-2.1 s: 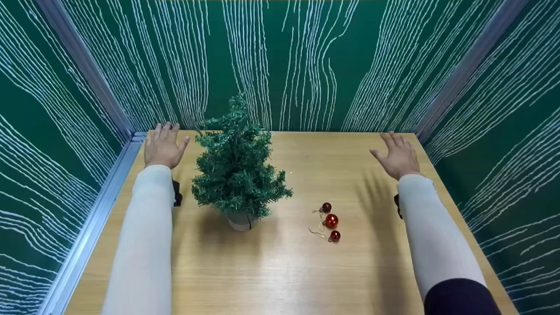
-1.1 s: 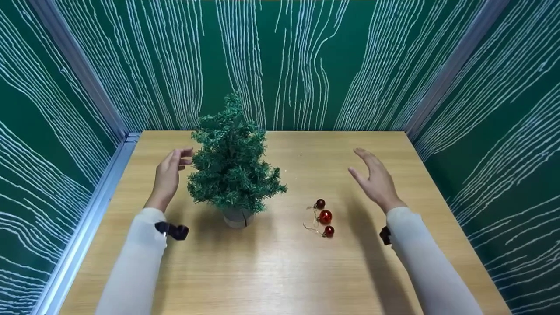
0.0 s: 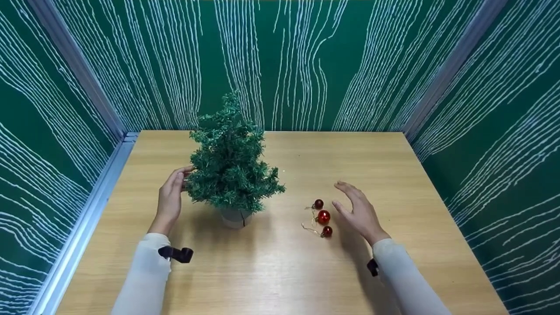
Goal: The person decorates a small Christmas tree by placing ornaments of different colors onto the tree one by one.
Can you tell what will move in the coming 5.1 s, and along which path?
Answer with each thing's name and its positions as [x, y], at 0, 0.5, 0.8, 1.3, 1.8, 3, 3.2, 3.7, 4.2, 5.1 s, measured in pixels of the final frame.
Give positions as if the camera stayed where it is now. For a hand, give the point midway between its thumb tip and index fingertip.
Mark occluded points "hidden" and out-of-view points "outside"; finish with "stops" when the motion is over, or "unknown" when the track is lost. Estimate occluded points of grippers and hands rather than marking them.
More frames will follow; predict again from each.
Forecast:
left hand: [198, 168] [196, 179] [198, 182] [200, 185] [205, 190] [205, 195] [205, 195] [205, 196] [207, 197] [208, 204]
right hand: [345, 192] [338, 212] [335, 220] [333, 229] [333, 231] stops

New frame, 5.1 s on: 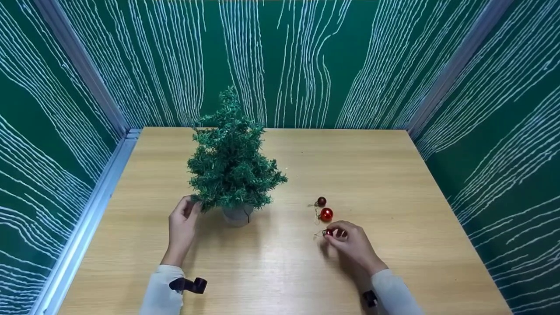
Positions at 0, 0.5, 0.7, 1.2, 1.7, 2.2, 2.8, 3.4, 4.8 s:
small dark red ball ornament: [328, 234] [327, 233] [327, 232] [325, 231] [324, 229] [323, 229] [319, 227] [314, 225] [299, 228]
left hand: [211, 201] [213, 202] [214, 203] [216, 207] [219, 209] [222, 212] [219, 210] [213, 209] [208, 213]
right hand: [337, 232] [336, 231] [336, 230] [334, 228] [334, 226] [333, 227] [329, 224] [325, 223] [310, 224]

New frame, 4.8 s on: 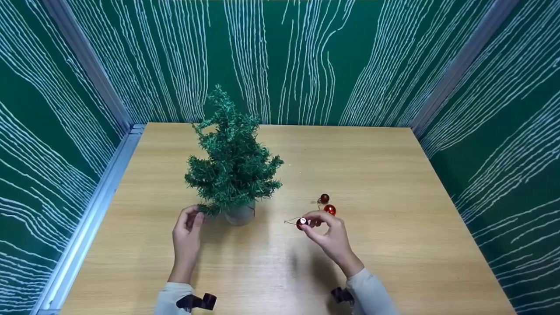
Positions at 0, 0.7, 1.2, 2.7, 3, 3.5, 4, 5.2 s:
small dark red ball ornament: [302, 224] [290, 222] [281, 222] [270, 229] [270, 229] [270, 232] [267, 238] [264, 237]
left hand: [212, 209] [223, 217] [242, 219] [275, 226] [273, 227] [267, 222] [267, 220] [275, 224]
right hand: [313, 221] [301, 218] [293, 219] [281, 225] [282, 225] [281, 229] [278, 235] [275, 235]

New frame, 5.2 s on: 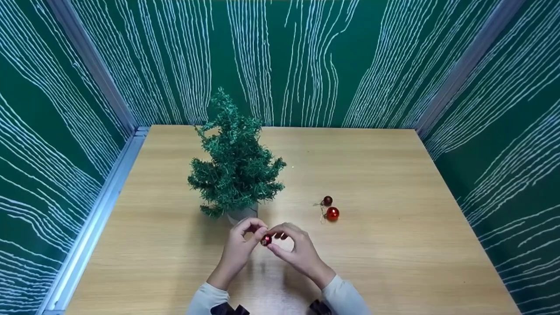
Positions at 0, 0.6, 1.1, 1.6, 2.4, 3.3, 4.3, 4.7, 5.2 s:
small dark red ball ornament: [266, 240] [264, 246] [264, 246] [263, 242] [255, 229] [252, 214] stops
left hand: [278, 227] [277, 230] [276, 231] [275, 230] [262, 214] [257, 196] [254, 195] [250, 200] [232, 204]
right hand: [278, 238] [275, 234] [277, 232] [278, 227] [274, 216] [267, 199] [267, 202] [269, 205] [286, 206]

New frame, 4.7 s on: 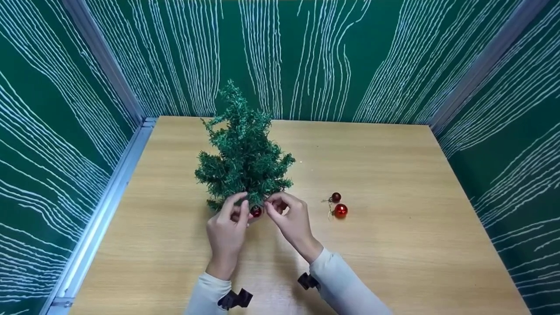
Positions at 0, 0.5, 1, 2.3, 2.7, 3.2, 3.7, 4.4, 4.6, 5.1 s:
left hand: [257, 196] [239, 200] [242, 197] [244, 195] [244, 195] [242, 194] [240, 194] [235, 193] [235, 193] [230, 192]
right hand: [277, 201] [294, 202] [330, 203] [351, 206] [351, 207] [352, 208] stops

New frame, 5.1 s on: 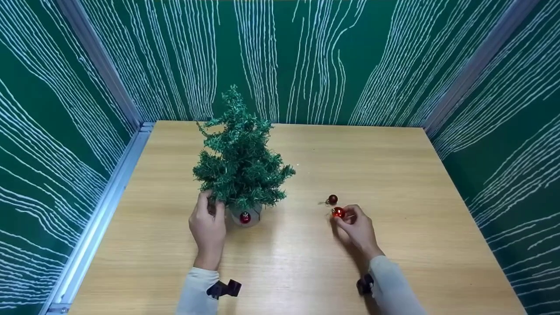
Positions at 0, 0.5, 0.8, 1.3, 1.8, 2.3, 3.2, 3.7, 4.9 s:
large shiny red ball ornament: [338, 214] [339, 214] [339, 214] [341, 217] [340, 219] [337, 222] [325, 229] [317, 229] [300, 223]
left hand: [227, 194] [225, 192] [224, 190] [221, 188] [218, 187] [217, 187] [215, 188] [215, 188] [240, 201]
right hand: [349, 214] [350, 213] [349, 213] [351, 216] [350, 219] [348, 221] [336, 229] [329, 229] [311, 224]

